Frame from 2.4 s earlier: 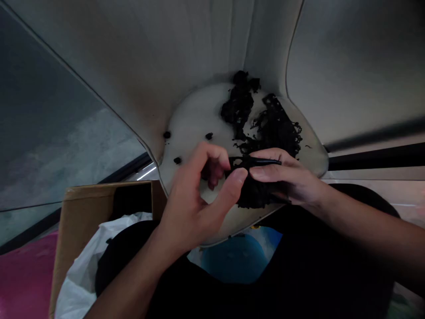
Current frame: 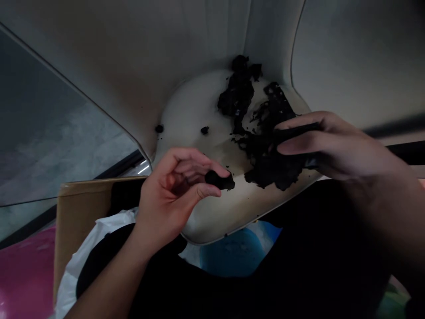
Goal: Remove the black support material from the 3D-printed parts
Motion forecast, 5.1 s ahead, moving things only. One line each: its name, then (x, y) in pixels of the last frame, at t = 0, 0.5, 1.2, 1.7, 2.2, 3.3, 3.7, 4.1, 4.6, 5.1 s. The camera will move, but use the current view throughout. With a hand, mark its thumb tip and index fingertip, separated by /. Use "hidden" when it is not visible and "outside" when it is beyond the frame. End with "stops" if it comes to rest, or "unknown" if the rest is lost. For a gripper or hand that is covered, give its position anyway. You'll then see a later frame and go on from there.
large ragged black sheet of material: (280, 163) (245, 148) stops
small black part with ragged edges: (219, 181) (228, 172) (243, 178) (241, 191) (231, 203) (237, 184) (240, 188) (242, 193) (238, 190) (236, 184)
left hand: (228, 186)/(214, 168) (245, 177)/(222, 155) (268, 174)/(204, 179) (259, 185)/(183, 187) (251, 196)/(183, 190) (243, 195)/(229, 197) (252, 203)/(234, 205) (253, 201)/(240, 214) (240, 197)/(226, 209) unknown
right hand: (270, 151)/(278, 150) (251, 141)/(245, 135) (239, 184)/(260, 185) (241, 210)/(264, 203) (231, 221)/(250, 222) (242, 193)/(256, 200) (252, 191)/(269, 200) (255, 196)/(284, 205) (249, 187)/(261, 200) (265, 147)/(273, 159)

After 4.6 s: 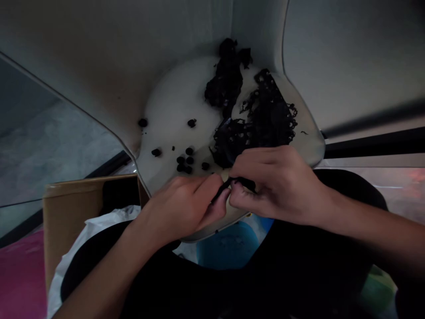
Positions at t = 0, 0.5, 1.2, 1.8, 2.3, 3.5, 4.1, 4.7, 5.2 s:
small black part with ragged edges: (224, 185) (221, 179) (214, 170) (216, 164) (216, 165) (227, 155) (213, 164) (182, 140) hidden
right hand: (235, 182)/(248, 195) (252, 139)/(260, 152) (229, 172)/(214, 173) (232, 162)/(223, 165) (231, 166)/(226, 174) (245, 149)/(232, 159) (233, 169)/(225, 176) (264, 109)/(258, 113) (262, 119)/(253, 118)

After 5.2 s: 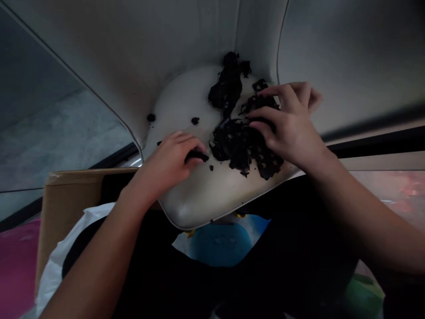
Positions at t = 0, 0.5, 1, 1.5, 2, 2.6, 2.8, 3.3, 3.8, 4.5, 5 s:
large ragged black sheet of material: (232, 143) (236, 144) (229, 113) (209, 93) (214, 100) (223, 105) (220, 108) (216, 111) (228, 110) (238, 112) (250, 128)
left hand: (200, 158)/(205, 156) (222, 154)/(224, 153) (237, 90)/(223, 101) (202, 68)/(202, 78) (209, 76)/(203, 83) (227, 85)/(218, 92) (224, 92)/(216, 97) (223, 93)/(211, 99) (226, 88)/(219, 99) (217, 80)/(228, 69) (211, 143)/(200, 116)
right hand: (256, 120)/(248, 120) (255, 108)/(252, 111) (272, 99)/(264, 98) (275, 117)/(257, 109) (306, 110)/(296, 98) (281, 98)/(293, 92) (270, 100)/(291, 105) (268, 98)/(282, 91) (261, 97)/(283, 102) (274, 123)/(272, 112) (294, 136)/(299, 106)

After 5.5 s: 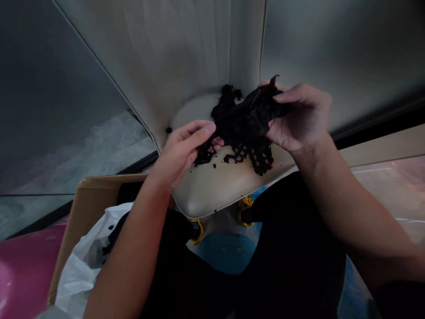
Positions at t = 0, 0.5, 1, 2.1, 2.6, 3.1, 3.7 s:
large ragged black sheet of material: (247, 118) (245, 120) (231, 114) (243, 125) (232, 130) (215, 128) (203, 126)
left hand: (217, 125)/(217, 129) (256, 122)/(251, 116) (250, 115)/(235, 117) (254, 124)/(251, 138) (248, 133)/(237, 140) (219, 130)/(221, 129) (219, 126)/(213, 111)

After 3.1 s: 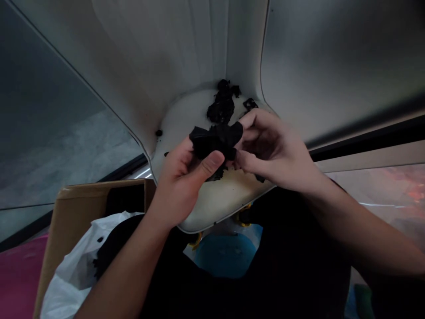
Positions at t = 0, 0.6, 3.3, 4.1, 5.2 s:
large ragged black sheet of material: (216, 143) (202, 141) (143, 176) (187, 151) (221, 150)
left hand: (224, 149)/(224, 144) (223, 141)/(215, 123) (105, 171)/(131, 197) (207, 175)/(169, 135) (250, 164)/(204, 161)
right hand: (226, 162)/(239, 143) (231, 151)/(223, 147) (215, 169)/(214, 162) (195, 176)/(205, 158) (223, 150)/(237, 163)

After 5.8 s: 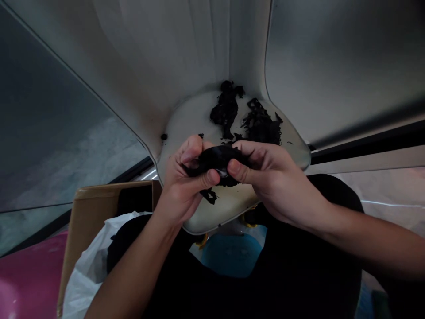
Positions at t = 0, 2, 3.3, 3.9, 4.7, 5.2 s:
large ragged black sheet of material: (218, 163) (239, 172) (252, 199) (247, 177) (245, 172) (240, 171)
left hand: (239, 174)/(187, 166) (231, 172)/(233, 167) (239, 188)/(220, 200) (229, 174)/(242, 173) (242, 174)/(233, 171) (250, 183)/(227, 187)
right hand: (214, 168)/(236, 176) (230, 179)/(244, 174) (245, 181)/(263, 194) (241, 161)/(244, 175) (224, 171)/(249, 181) (225, 175)/(235, 185)

